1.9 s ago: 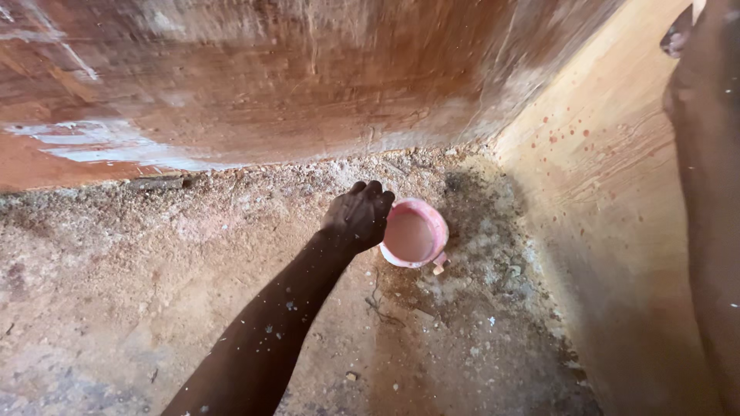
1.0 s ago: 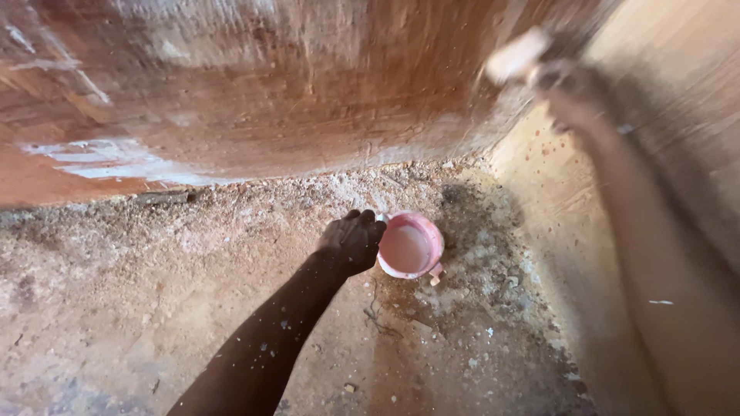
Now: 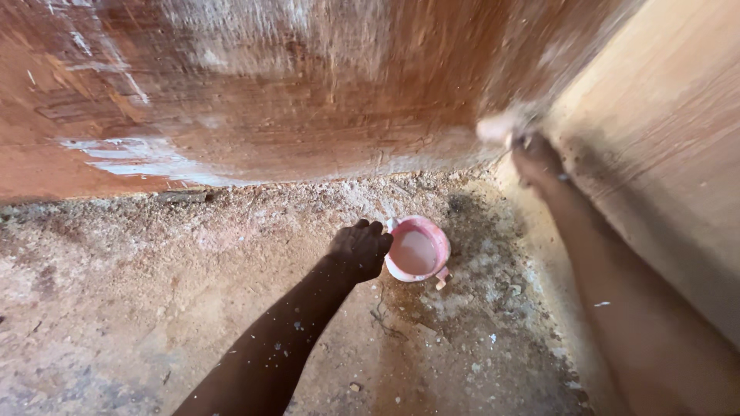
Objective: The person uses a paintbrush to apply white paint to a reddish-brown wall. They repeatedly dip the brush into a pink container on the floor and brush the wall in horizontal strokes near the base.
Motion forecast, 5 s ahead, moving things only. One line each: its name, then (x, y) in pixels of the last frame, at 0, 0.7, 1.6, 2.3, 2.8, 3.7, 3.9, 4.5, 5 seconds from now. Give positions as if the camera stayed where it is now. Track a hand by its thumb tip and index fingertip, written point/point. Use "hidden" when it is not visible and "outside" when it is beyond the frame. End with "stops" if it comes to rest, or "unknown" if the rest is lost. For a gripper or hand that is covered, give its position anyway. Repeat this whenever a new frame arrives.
wooden-handled paintbrush: (499, 131) (510, 144) (482, 133) (537, 63) (459, 168) (427, 243) (429, 233) (428, 240) (431, 240)
left hand: (374, 256)/(380, 249) (373, 262)/(374, 257) (372, 267)/(374, 261) (370, 262)/(371, 258) (370, 258)/(369, 257) (359, 267)/(361, 263) stops
right hand: (514, 135)/(520, 141) (524, 154)/(522, 162) (493, 151)/(500, 136) (525, 25)/outside (471, 178)/(477, 165) (429, 245)/(434, 244) (434, 236)/(433, 235) (439, 237)/(429, 238) (433, 238)/(437, 237)

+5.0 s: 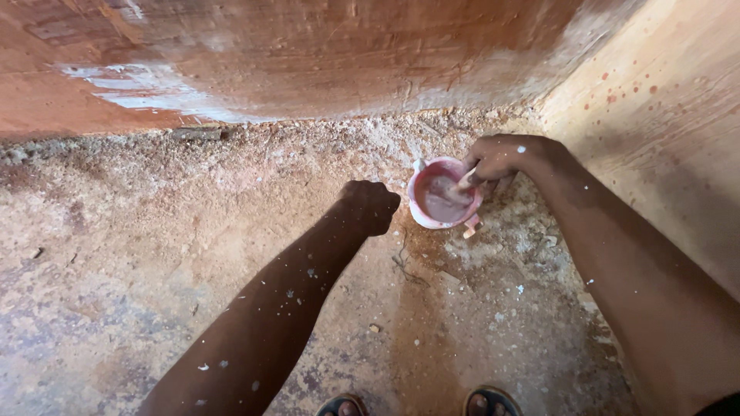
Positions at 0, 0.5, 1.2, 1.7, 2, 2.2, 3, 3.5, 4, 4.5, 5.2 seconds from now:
wooden-handled paintbrush: (460, 190) (457, 176) (456, 194) (481, 170) (470, 124) (458, 107) (390, 84) (366, 67) (354, 67) (144, 101) (384, 81)
left hand: (384, 213)/(385, 212) (383, 213)/(384, 212) (384, 216)/(384, 214) (382, 214)/(382, 210) (381, 218)/(382, 213) (390, 215)/(391, 209) (409, 116)/(406, 97) (369, 96)/(358, 98) (340, 97)/(338, 105) (173, 119)/(170, 136) (384, 108)/(376, 110)
right hand: (464, 187)/(467, 186) (462, 178)/(456, 173) (476, 185)/(460, 185) (518, 145)/(507, 151) (522, 108)/(503, 113) (499, 100)/(483, 105) (417, 119)/(407, 105) (447, 133)/(441, 118) (455, 141)/(448, 132) (441, 134)/(437, 124) (484, 80)/(489, 62)

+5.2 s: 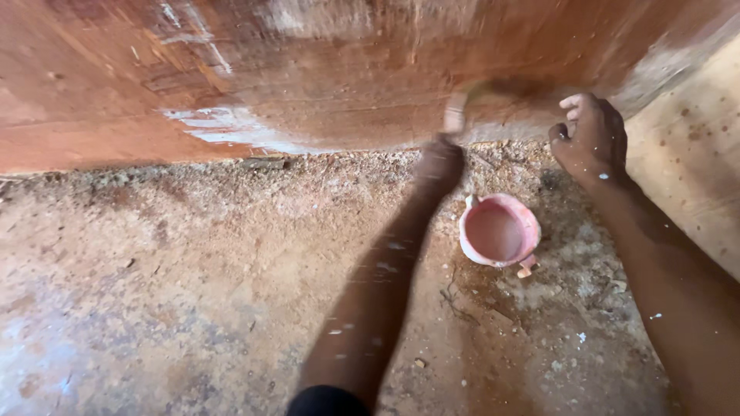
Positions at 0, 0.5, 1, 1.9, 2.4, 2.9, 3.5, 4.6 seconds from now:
wooden-handled paintbrush: (453, 120) (238, 122) (519, 122) (468, 121) (307, 123) (420, 65) (212, 63) (215, 82)
left hand: (452, 146)/(444, 147) (253, 132)/(251, 147) (514, 152)/(503, 145) (466, 155)/(454, 156) (319, 141)/(323, 150) (428, 86)/(422, 95) (244, 89)/(258, 107) (240, 115)/(239, 116)
right hand: (560, 124)/(567, 106) (545, 130)/(551, 105) (586, 108)/(592, 92) (556, 113)/(560, 100) (544, 122)/(548, 104) (521, 163)/(523, 147) (517, 170)/(514, 151) (515, 167)/(512, 149)

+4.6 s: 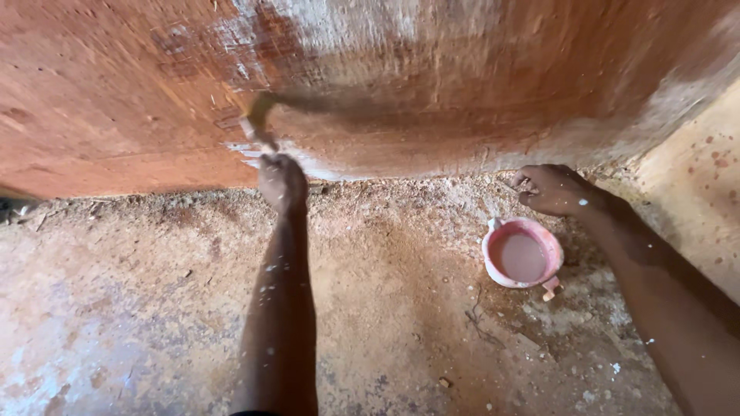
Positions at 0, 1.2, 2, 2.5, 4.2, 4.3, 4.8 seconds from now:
wooden-handled paintbrush: (257, 132) (241, 111) (473, 37) (258, 94) (301, 85) (279, 90) (438, 47)
left hand: (276, 157)/(275, 158) (260, 131)/(260, 135) (478, 93)/(457, 67) (294, 120)/(289, 117) (308, 101)/(327, 101) (291, 111)/(306, 110) (437, 86)/(443, 90)
right hand: (521, 199)/(519, 182) (518, 179)/(528, 133) (529, 98)/(531, 60) (527, 133)/(534, 92) (538, 158)/(547, 122) stops

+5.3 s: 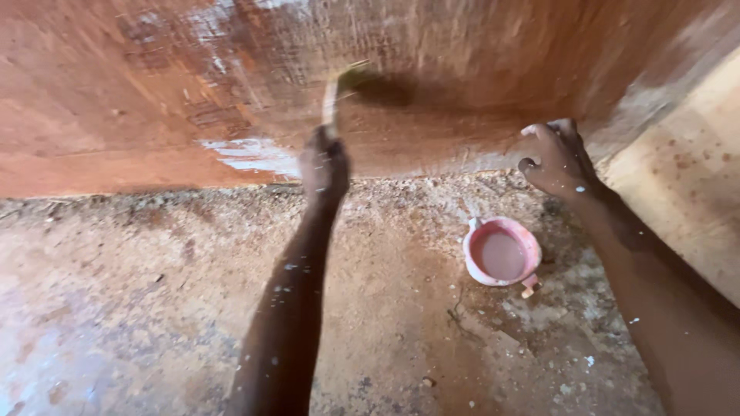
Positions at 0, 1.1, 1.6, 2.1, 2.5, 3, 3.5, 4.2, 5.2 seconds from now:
wooden-handled paintbrush: (331, 107) (355, 148) (340, 161) (430, 162) (281, 191) (463, 160) (490, 216) hidden (467, 238)
left hand: (333, 137)/(322, 124) (352, 166)/(356, 176) (359, 183)/(342, 169) (427, 180)/(423, 185) (297, 205)/(285, 182) (455, 179)/(448, 178) (470, 219)/(467, 216) (493, 273)/(489, 253) (440, 243)/(437, 231)
right hand: (523, 165)/(527, 132) (522, 148)/(524, 124) (522, 155)/(523, 133) (522, 157)/(524, 135) (512, 156)/(513, 136) (542, 153)/(545, 132) (555, 138)/(557, 115) (549, 147)/(549, 127) (546, 169)/(546, 157)

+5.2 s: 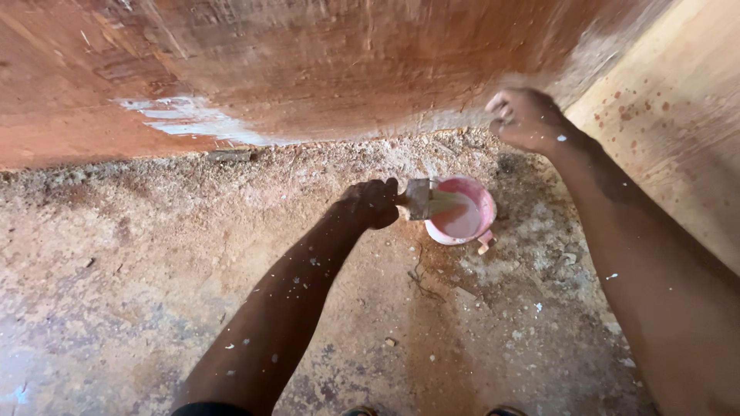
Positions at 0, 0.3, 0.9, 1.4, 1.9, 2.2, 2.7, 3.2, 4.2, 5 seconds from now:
wooden-handled paintbrush: (419, 199) (399, 194) (397, 189) (410, 119) (456, 103) (509, 100) (404, 93) (465, 99) (398, 126) (376, 134)
left hand: (391, 205)/(388, 194) (376, 197)/(372, 185) (372, 194)/(370, 191) (400, 140)/(396, 150) (447, 143)/(442, 139) (379, 151)/(380, 153) (343, 181)/(345, 175) (368, 193)/(369, 192) (360, 187)/(362, 190) (348, 198)/(347, 200)
right hand: (493, 124)/(493, 112) (485, 151)/(483, 137) (483, 150)/(480, 137) (441, 146)/(439, 159) (449, 118)/(447, 136) (500, 107)/(492, 128) (403, 101)/(395, 123) (470, 119)/(470, 126) (407, 143)/(408, 138) (387, 151)/(389, 152)

